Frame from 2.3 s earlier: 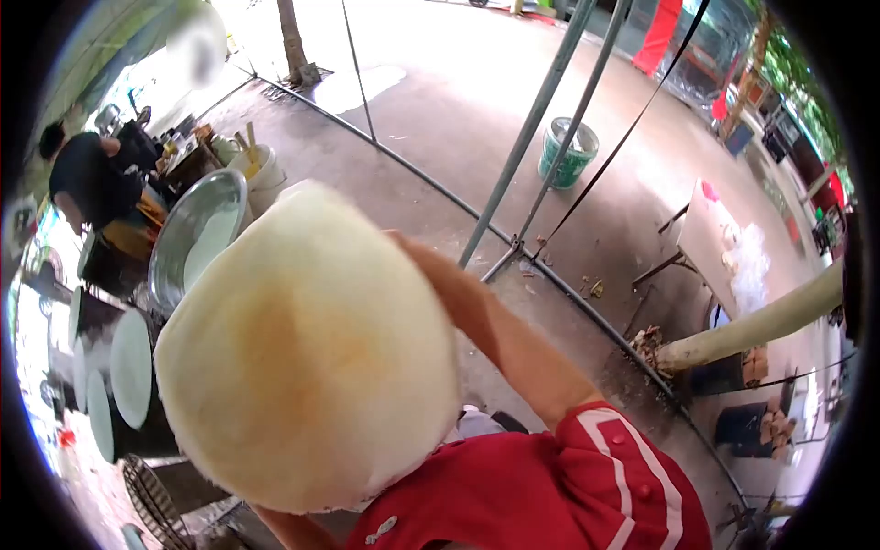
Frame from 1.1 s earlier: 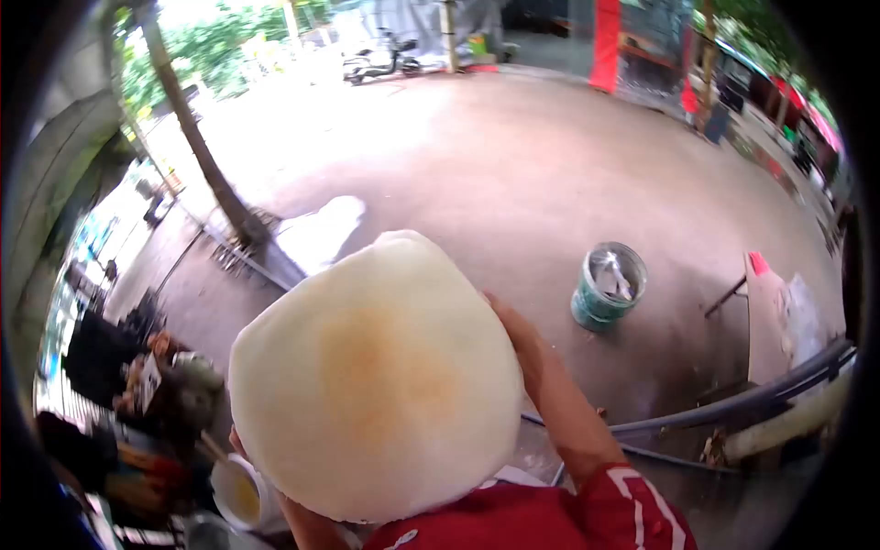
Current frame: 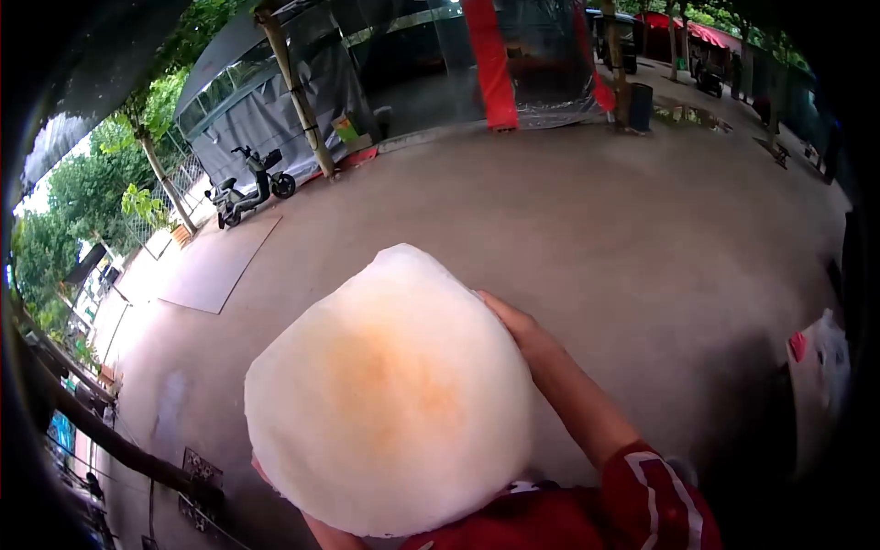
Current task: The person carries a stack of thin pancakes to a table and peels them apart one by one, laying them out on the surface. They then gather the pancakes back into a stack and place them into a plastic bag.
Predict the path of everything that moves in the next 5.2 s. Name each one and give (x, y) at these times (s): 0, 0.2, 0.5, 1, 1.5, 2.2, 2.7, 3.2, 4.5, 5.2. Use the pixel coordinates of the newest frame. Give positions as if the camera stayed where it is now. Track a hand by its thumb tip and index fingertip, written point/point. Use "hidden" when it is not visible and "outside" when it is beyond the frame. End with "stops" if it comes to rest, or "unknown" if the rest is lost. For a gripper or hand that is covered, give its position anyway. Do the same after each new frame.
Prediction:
stack of thin pancakes: (389, 393) (361, 313) (371, 210) (370, 153) (381, 120) (390, 92) (402, 82) (402, 78) (433, 62) (448, 55)
left hand: (263, 423)/(282, 409) (277, 319)/(294, 310) (302, 214)/(314, 210) (335, 151)/(343, 152) (350, 122)/(355, 124) (368, 86)/(372, 87) (384, 76)/(387, 78) (388, 71)/(391, 73) (418, 56)/(421, 57) (437, 47)/(440, 48)
right hand: (476, 291)/(447, 303) (422, 204)/(405, 215) (409, 122)/(398, 131) (396, 99)/(388, 103) (400, 81)/(395, 83) (405, 68)/(402, 70) (413, 60)/(411, 62) (412, 60)/(410, 60) (439, 49)/(440, 50) (457, 47)/(455, 48)

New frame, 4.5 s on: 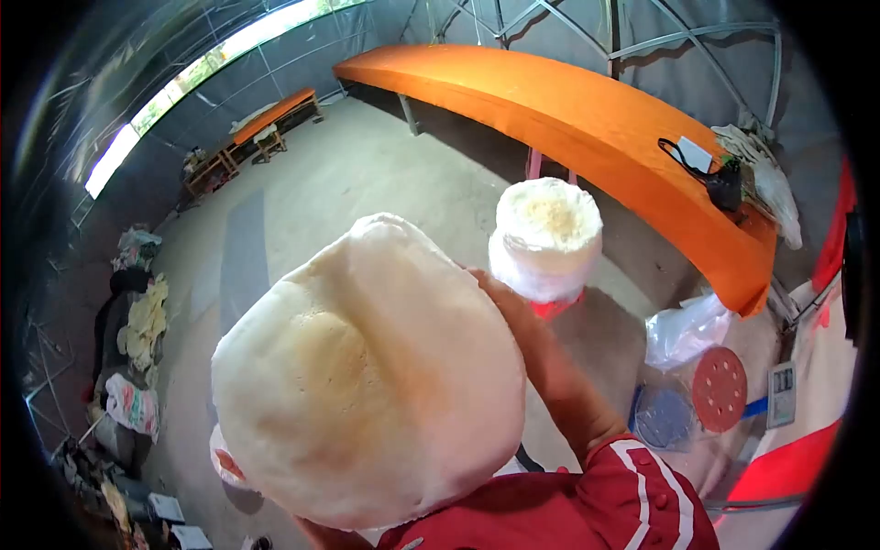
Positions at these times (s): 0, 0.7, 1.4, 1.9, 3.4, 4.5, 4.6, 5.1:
stack of thin pancakes: (369, 375) (359, 155) (481, 97) (512, 82) stops
thin round pancake: hidden hidden hidden hidden (513, 80) (608, 90) (593, 87) (589, 91)
left hand: (220, 443)/(245, 407) (295, 123)/(309, 125) (427, 66)/(442, 67) (470, 59)/(473, 63) (486, 57)/(489, 58) (490, 63)/(490, 67) stops
right hand: (461, 290)/(442, 264) (405, 97)/(396, 101) (506, 55)/(505, 60) (543, 51)/(551, 58) (485, 60)/(495, 57) (592, 61)/(600, 61) (574, 60)/(581, 59) (494, 59)/(500, 62)

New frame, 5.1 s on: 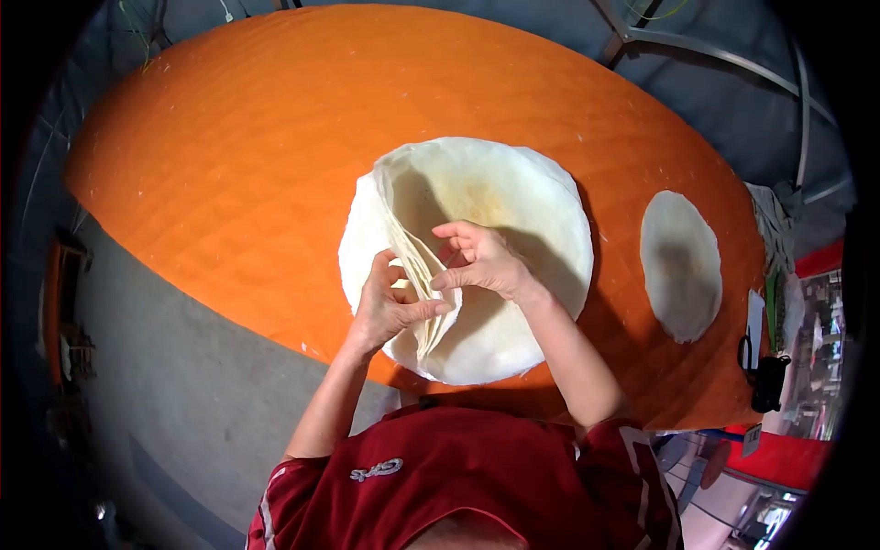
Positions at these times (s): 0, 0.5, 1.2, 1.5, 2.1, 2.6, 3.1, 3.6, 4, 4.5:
thin round pancake: (481, 254) (481, 257) (666, 289) (698, 365) (701, 357) stops
thin round pancake: hidden hidden hidden hidden (485, 256) (488, 257) (497, 253) (705, 117) (637, 160) (637, 160)
left hand: (446, 305)/(409, 252) (425, 282)/(408, 255) (363, 279)/(376, 255) (392, 281)/(394, 247) (427, 282)/(412, 245) (425, 271)/(410, 245) (392, 266)/(389, 259) (362, 286)/(367, 266) (424, 284)/(406, 243) (428, 290)/(416, 254)
right hand: (436, 283)/(436, 235) (423, 266)/(425, 232) (739, 345)/(740, 332) (715, 417)/(722, 420) (441, 315)/(453, 223) (435, 290)/(429, 250) (425, 255)/(437, 258) (782, 130)/(772, 112) (579, 210)/(576, 179) (446, 282)/(442, 229)

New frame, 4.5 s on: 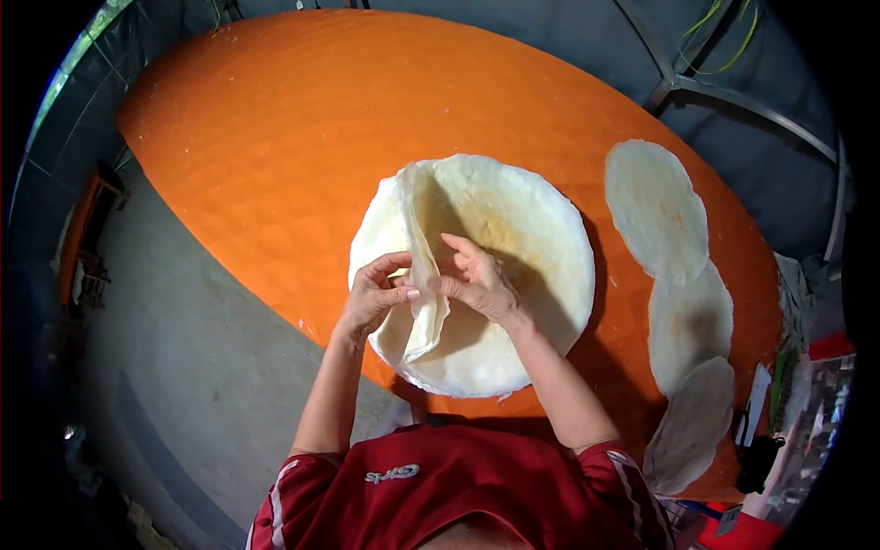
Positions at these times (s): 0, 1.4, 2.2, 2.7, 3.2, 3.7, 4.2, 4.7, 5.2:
thin round pancake: (495, 271) (651, 199) stops
thin round pancake: hidden hidden (500, 271) (743, 240) (717, 222) stops
thin round pancake: hidden hidden hidden hidden hidden (462, 267) (470, 273) (476, 279) (479, 279)
left hand: (416, 291)/(415, 257) (386, 285)/(382, 274) (415, 309)/(408, 269) (342, 270)/(318, 256) (369, 276)/(369, 265) (361, 269)/(359, 238) (385, 292)/(394, 248) (384, 240)/(387, 220) (414, 247)/(413, 223)
right hand: (433, 286)/(444, 238) (585, 233)/(592, 214) (411, 278)/(424, 275) (828, 289)/(827, 279) (710, 304)/(709, 297) (367, 299)/(398, 227) (404, 254)/(434, 240) (404, 233)/(413, 237) (448, 214)/(430, 221)

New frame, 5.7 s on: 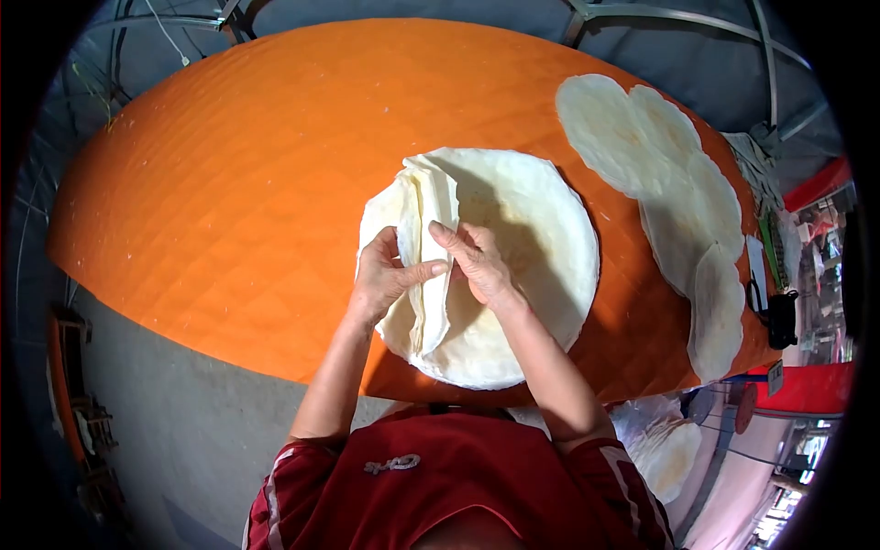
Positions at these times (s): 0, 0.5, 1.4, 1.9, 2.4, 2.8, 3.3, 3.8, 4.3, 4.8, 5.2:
thin round pancake: (503, 263) (504, 259) (510, 252) (681, 302) (659, 317) stops
thin round pancake: hidden hidden hidden hidden (492, 266) (501, 267) (500, 266) (501, 266) (620, 263) (663, 94) (523, 61)
left hand: (442, 267)/(421, 233) (413, 256)/(419, 245) (362, 244)/(381, 237) (368, 248)/(386, 243) (425, 262)/(422, 227) (384, 258)/(389, 232) (429, 265)/(410, 223) (404, 250)/(403, 225) (386, 243)/(390, 235) (384, 244)/(390, 231) (376, 238)/(382, 225)
right hand: (437, 225)/(431, 238) (437, 222)/(425, 234) (466, 192)/(455, 190) (719, 372)/(717, 364) (480, 299)/(500, 230) (440, 256)/(497, 203) (412, 223)/(417, 227) (415, 238)/(416, 230) (680, 238)/(662, 224) (716, 4)/outside (582, 107)/(580, 106)

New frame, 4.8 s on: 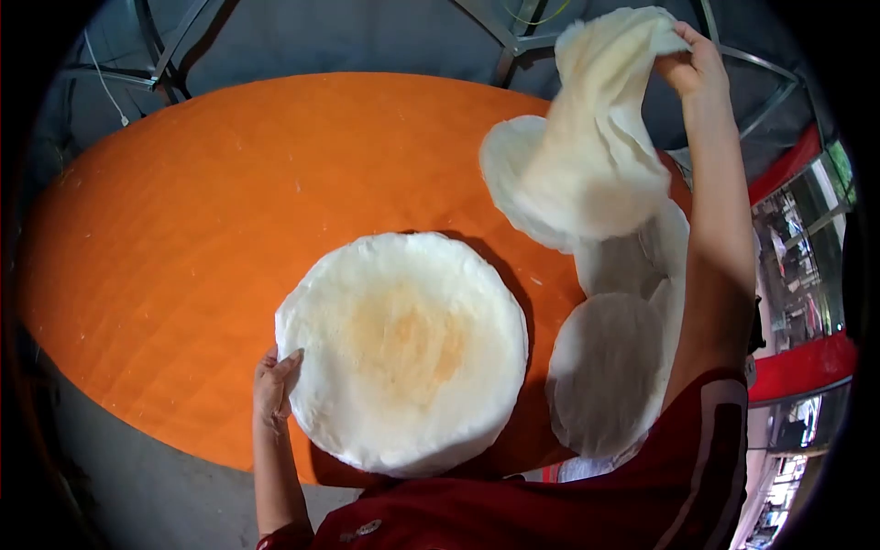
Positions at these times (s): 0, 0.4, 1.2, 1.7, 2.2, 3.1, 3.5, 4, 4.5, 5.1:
stack of thin pancakes: (401, 353) (401, 353) (401, 353) (401, 353) (401, 352) (221, 376) (200, 384) (184, 402) (173, 405) (173, 405)
thin round pancake: (598, 137) (445, 110) stops
thin round pancake: hidden hidden (374, 369) (614, 261) (465, 152) (416, 203) (367, 231) (289, 280) stops
left hand: (296, 356)/(301, 341) (285, 356)/(291, 339) (284, 347)/(283, 349) (305, 344)/(294, 332) (303, 344)/(312, 333) (133, 403)/(142, 386) (132, 438)/(134, 391) (147, 440)/(139, 390) (148, 434)/(139, 390) (151, 434)/(137, 386)
right hand: (665, 26)/(653, 15) (502, 170)/(502, 167) (403, 347)/(394, 345) (625, 143)/(611, 134) (572, 183)/(567, 181) (438, 260)/(439, 240) (370, 273)/(384, 249) (159, 450)/(163, 386) (157, 436)/(162, 432) (154, 436)/(166, 432)

